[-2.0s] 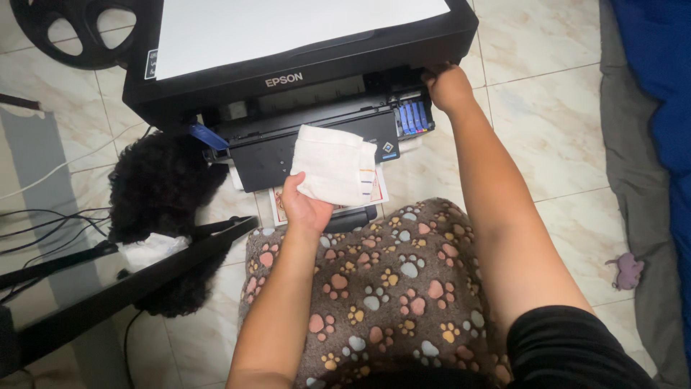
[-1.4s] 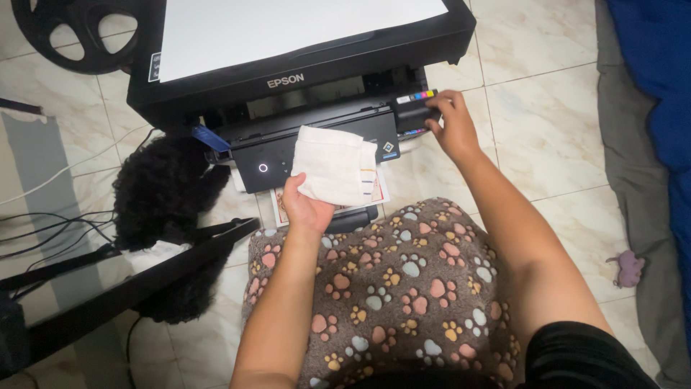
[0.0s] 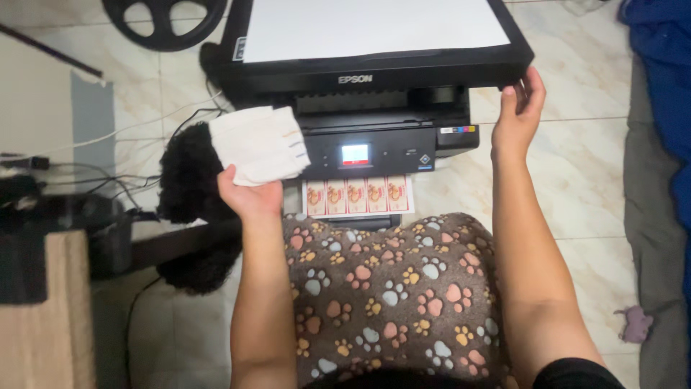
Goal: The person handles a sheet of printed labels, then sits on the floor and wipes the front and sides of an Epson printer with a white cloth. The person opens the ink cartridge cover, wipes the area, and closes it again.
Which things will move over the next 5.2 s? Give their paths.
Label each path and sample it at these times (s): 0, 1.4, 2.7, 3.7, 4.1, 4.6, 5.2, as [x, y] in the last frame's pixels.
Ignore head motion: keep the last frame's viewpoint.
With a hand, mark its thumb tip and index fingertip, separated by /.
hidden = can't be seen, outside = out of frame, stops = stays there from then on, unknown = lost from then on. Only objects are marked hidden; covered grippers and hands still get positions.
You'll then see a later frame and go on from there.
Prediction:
white folded cloth: [259, 145] [403, 201] [457, 152] [463, 137] [464, 115] [478, 106] [460, 135]
black ink tank cover with color label: [457, 136] [457, 136] hidden hidden [447, 122] [456, 99] [456, 99]
left hand: [233, 167]/[241, 136] [329, 223]/[346, 204] [336, 216]/[353, 200] stops
right hand: [508, 92]/[531, 71] [414, 209]/[415, 189] [457, 173]/[448, 142] [465, 152]/[459, 128] [468, 126]/[466, 107] [482, 103]/[487, 90] [457, 158]/[449, 133]

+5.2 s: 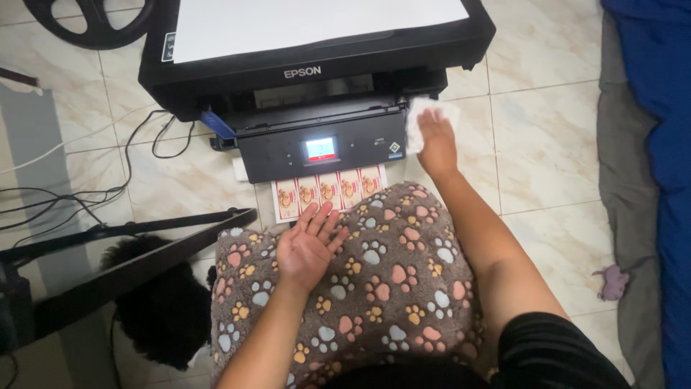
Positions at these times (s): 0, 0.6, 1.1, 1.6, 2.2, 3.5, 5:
white folded cloth: [429, 122] [425, 137] [426, 134] [427, 124] [421, 123] [434, 99] [402, 157]
left hand: [297, 223]/[316, 205] [293, 222]/[315, 205] [254, 179]/[272, 160] [258, 178]/[276, 159] [259, 176]/[279, 158] [255, 175]/[275, 157] [250, 169]/[272, 149]
right hand: [428, 146]/[417, 120] [424, 151]/[410, 133] [433, 149]/[417, 131] [437, 146]/[413, 124] [421, 149]/[408, 123] [428, 112]/[424, 89] [410, 186]/[386, 157]

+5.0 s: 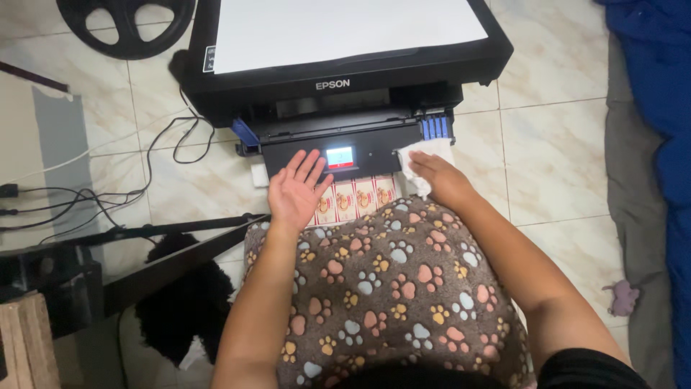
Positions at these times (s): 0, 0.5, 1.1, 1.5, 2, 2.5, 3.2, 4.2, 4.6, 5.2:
white folded cloth: [424, 163] [425, 153] [392, 166] [357, 188] [340, 176] [334, 172] [380, 196] [384, 261] [392, 257] [299, 146]
black ink tank cover with color label: [438, 97] [438, 97] [438, 97] [438, 97] [433, 100] [439, 134] stops
left hand: [284, 170]/[304, 152] [283, 169]/[301, 151] [310, 169]/[321, 153] [337, 184]/[340, 166] [325, 176]/[327, 160] [318, 174]/[319, 156] [358, 194]/[365, 178] [362, 255]/[367, 242] [353, 245]/[365, 231] [296, 229]/[318, 217]
right hand: [432, 192]/[410, 164] [427, 175]/[407, 152] [395, 166]/[392, 151] [366, 182]/[363, 164] [426, 103]/[431, 81] [434, 152]/[439, 139] [405, 170]/[389, 163] [397, 263]/[387, 244] [398, 261]/[392, 235] [304, 158]/[289, 146]

